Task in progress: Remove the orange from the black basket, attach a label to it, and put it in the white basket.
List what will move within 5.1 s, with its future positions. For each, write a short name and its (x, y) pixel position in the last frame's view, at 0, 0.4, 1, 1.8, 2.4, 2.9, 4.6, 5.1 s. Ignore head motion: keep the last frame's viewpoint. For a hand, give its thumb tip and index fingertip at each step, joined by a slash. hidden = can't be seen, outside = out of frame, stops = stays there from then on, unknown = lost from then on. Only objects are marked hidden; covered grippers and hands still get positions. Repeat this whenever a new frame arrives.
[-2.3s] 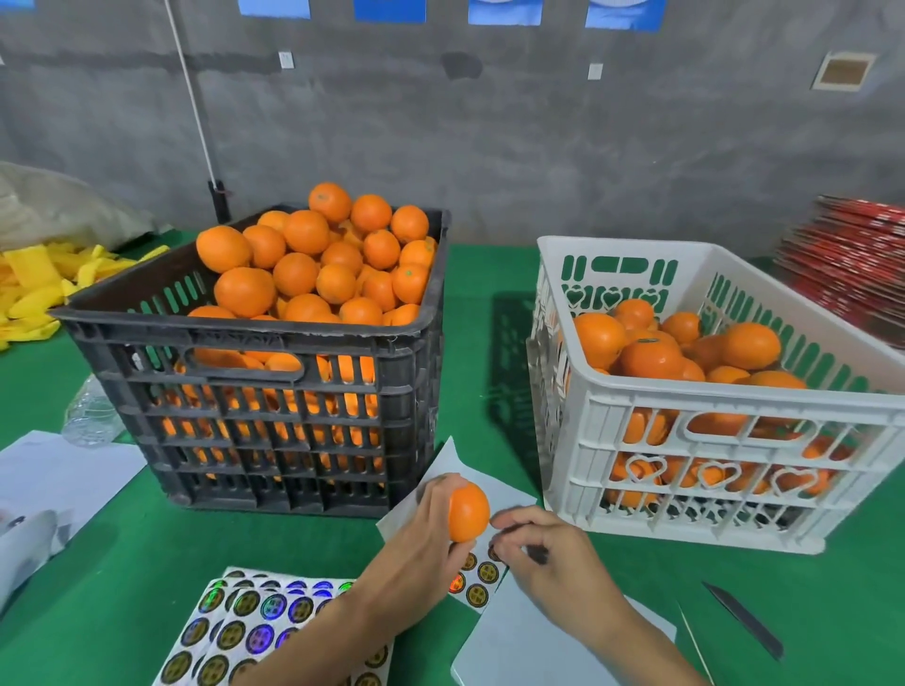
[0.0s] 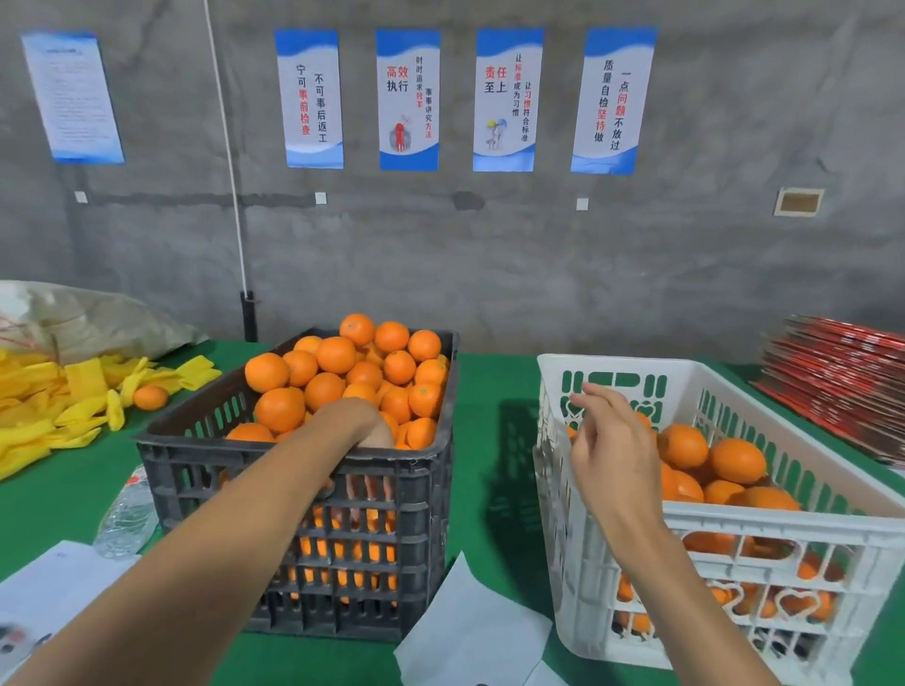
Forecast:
orange: hidden hidden (410, 432) (486, 579) (477, 613) (479, 614) (678, 439) (678, 439)
nearly empty sticker sheet: (471, 632) (471, 632) (471, 632) (471, 632) (471, 632) (486, 647) (483, 655) (483, 655)
right hand: (590, 428)/(576, 400) (589, 424)/(574, 407) (577, 431)/(560, 413) (514, 635)/(509, 606) outside/(478, 673) outside (537, 451)/(541, 420) (533, 456)/(535, 425)

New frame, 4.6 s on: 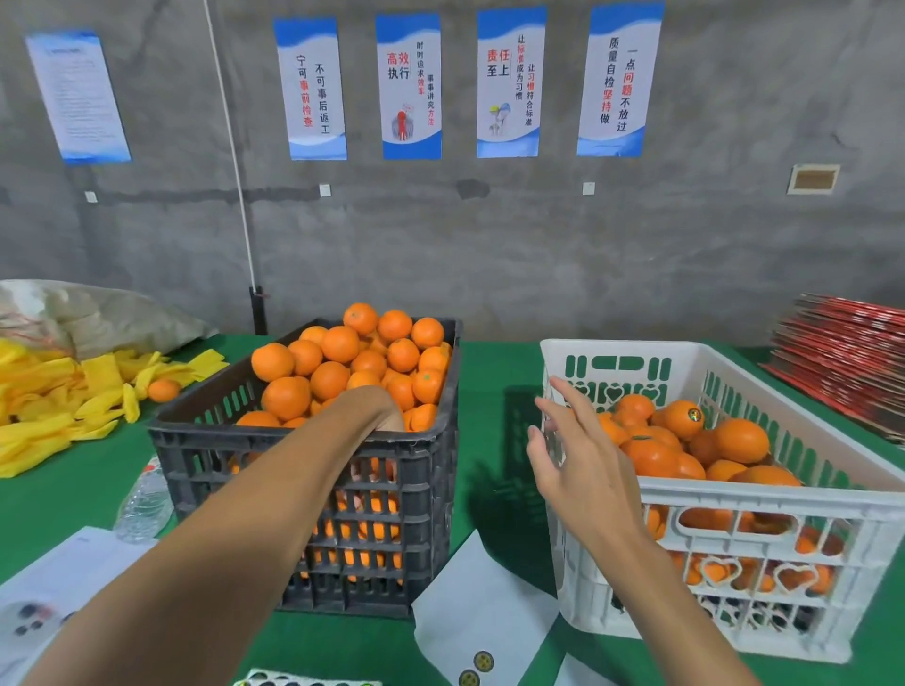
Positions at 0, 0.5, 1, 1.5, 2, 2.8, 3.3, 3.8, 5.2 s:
orange: hidden hidden hidden (503, 522) (476, 593) (483, 599) (480, 596) stops
right hand: (535, 431)/(540, 401) (532, 436)/(534, 406) (519, 454)/(514, 422) (498, 574)/(482, 551) outside/(492, 659) (493, 663)/(485, 663) (474, 682)/(480, 657) (482, 671)/(480, 661) (500, 625)/(505, 650)

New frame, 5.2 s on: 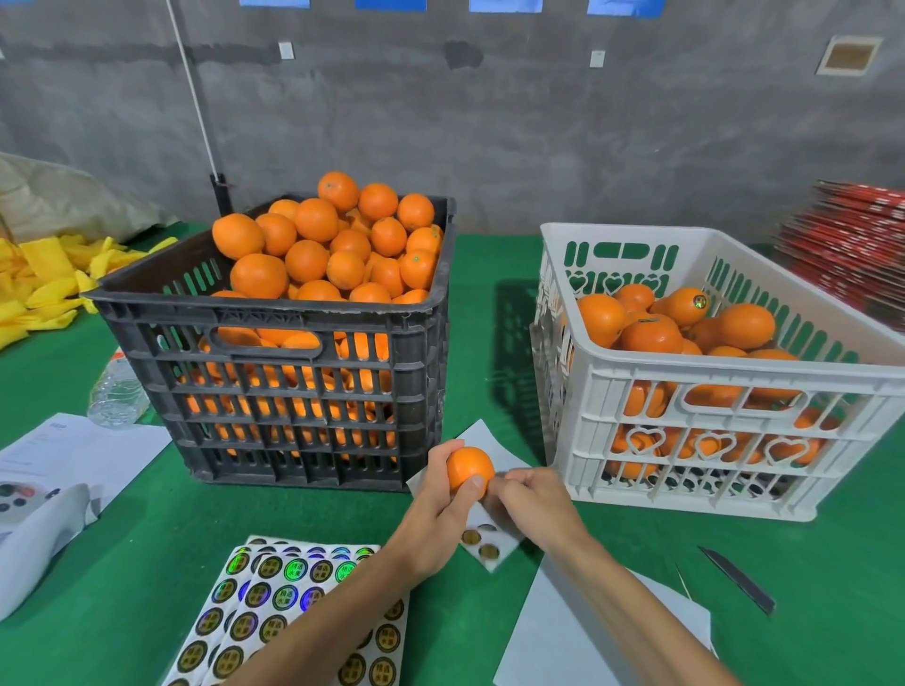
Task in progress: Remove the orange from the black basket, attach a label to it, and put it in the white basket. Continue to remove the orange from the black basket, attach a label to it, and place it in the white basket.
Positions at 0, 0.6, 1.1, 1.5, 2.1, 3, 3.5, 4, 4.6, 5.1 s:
orange: (470, 470) (468, 470) (469, 470) (469, 470) (472, 471) (503, 345) (638, 257) (697, 318) stops
nearly empty sticker sheet: (488, 495) (491, 486) (494, 472) (495, 470) (495, 478) (484, 469) stops
left hand: (479, 477)/(470, 443) (478, 475)/(467, 444) (478, 475)/(469, 441) (480, 476)/(468, 442) (482, 478)/(469, 445) (512, 335)/(493, 304) (579, 232)/(580, 241) (285, 299)/(268, 255) (300, 238)/(276, 176) (307, 215)/(303, 206)
right hand: (494, 495)/(499, 515) (470, 528)/(479, 516) (472, 528)/(478, 529) (479, 530)/(478, 531) (473, 522)/(486, 536) (491, 411)/(539, 330) (640, 273)/(663, 236) (333, 258)/(330, 201) (298, 232)/(290, 176) (290, 238)/(301, 209)

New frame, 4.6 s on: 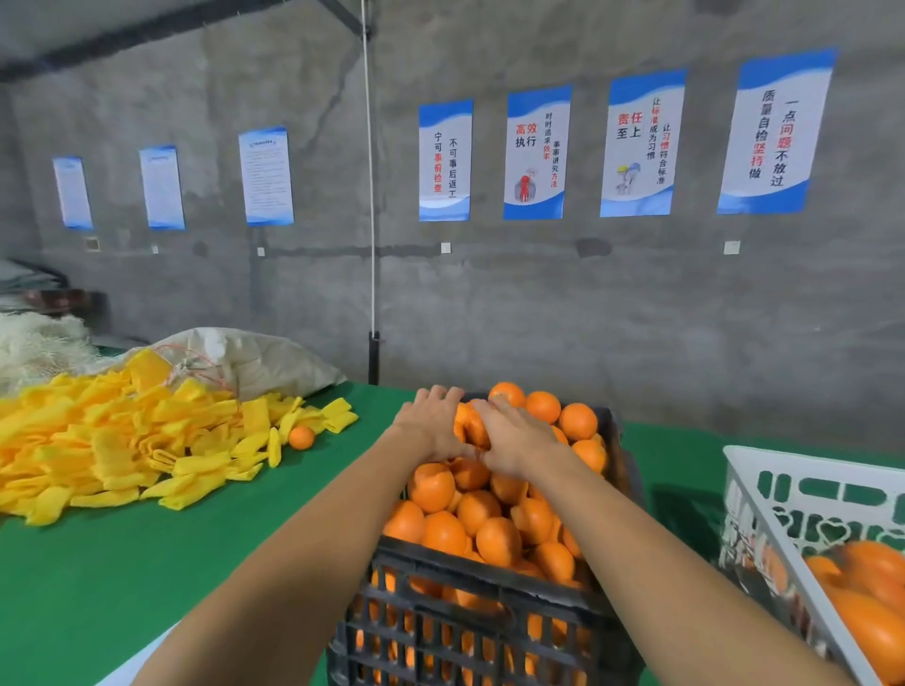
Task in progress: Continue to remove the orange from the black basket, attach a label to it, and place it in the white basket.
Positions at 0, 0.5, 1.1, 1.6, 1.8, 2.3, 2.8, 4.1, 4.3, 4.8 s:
orange: hidden hidden (455, 457) (541, 480) (564, 458) outside outside outside outside hidden
left hand: (475, 454)/(460, 392) (478, 424)/(472, 410) (441, 489)/(451, 439) (575, 506)/(558, 468) (618, 481)/(578, 429) outside/(725, 639) outside outside outside/(763, 682) (641, 480)/(631, 476)
right hand: (478, 453)/(475, 398) (461, 446)/(469, 413) (482, 527)/(493, 480) (525, 530)/(532, 456) (557, 518)/(580, 425) outside/(748, 639) outside outside outside outside

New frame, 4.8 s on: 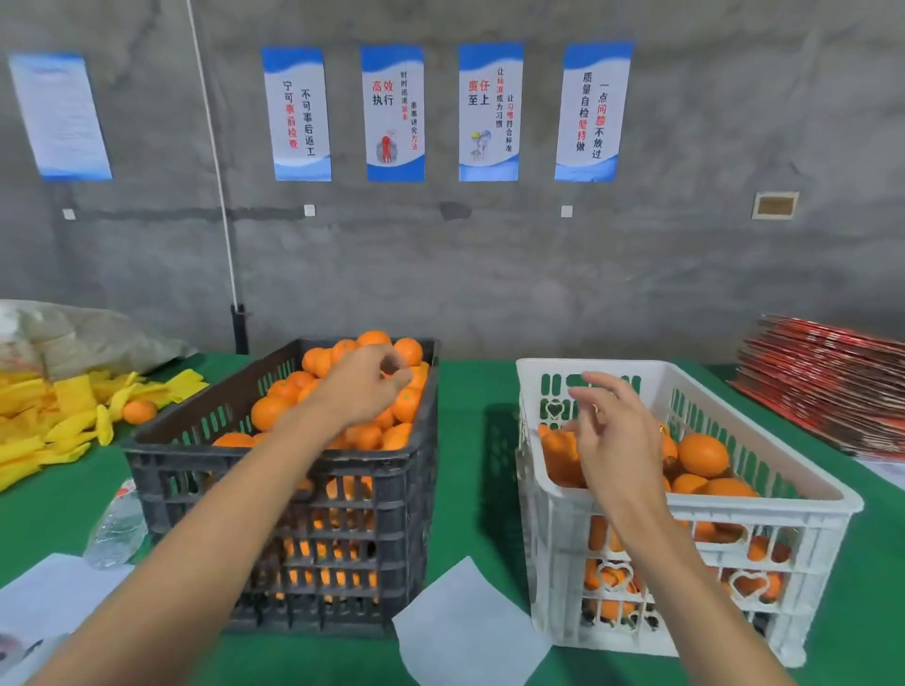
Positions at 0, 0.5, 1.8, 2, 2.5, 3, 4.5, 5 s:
nearly empty sticker sheet: (470, 627) (470, 627) (470, 627) (452, 629) (459, 630) (457, 646) (436, 670) (433, 669)
left hand: (411, 371)/(407, 371) (339, 405)/(319, 409) (469, 638)/(458, 568) stops
right hand: (587, 407)/(570, 394) (501, 445)/(485, 436) outside outside outside outside outside outside

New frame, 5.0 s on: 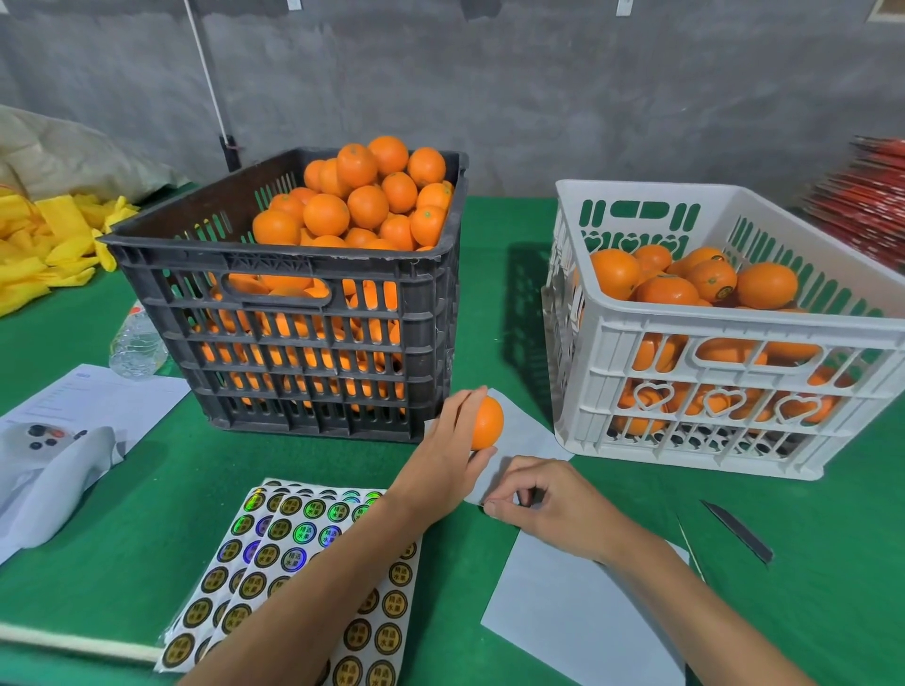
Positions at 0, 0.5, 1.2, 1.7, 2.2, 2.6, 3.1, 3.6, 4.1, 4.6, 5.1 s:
orange: (484, 421) (484, 421) (484, 421) (485, 422) (484, 422) (484, 421) (483, 422) (483, 422) (492, 371) (610, 164) hidden
round holographic sticker: (484, 508) (487, 511) (485, 510) (485, 510) (484, 511) (483, 511) (482, 512) (495, 435) (509, 353) hidden hidden
nearly empty sticker sheet: (506, 444) (508, 443) (507, 443) (507, 445) (507, 445) (507, 446) (506, 446) (507, 446) (557, 439) (557, 439) hidden
left hand: (495, 446)/(485, 388) (495, 447)/(484, 388) (493, 446)/(484, 388) (494, 446)/(484, 387) (494, 447)/(484, 387) (494, 447)/(484, 387) (494, 447)/(483, 387) (494, 448)/(483, 388) (507, 400)/(486, 328) (583, 220)/(600, 123) (385, 167)/(371, 131)
right hand: (484, 506)/(483, 507) (481, 519)/(487, 510) (479, 519)/(490, 513) (482, 510)/(486, 512) (478, 520)/(489, 512) (482, 513)/(486, 515) (480, 516)/(489, 515) (489, 510)/(495, 515) (511, 381)/(508, 363) (597, 170)/(642, 125) (525, 177)/(536, 134)

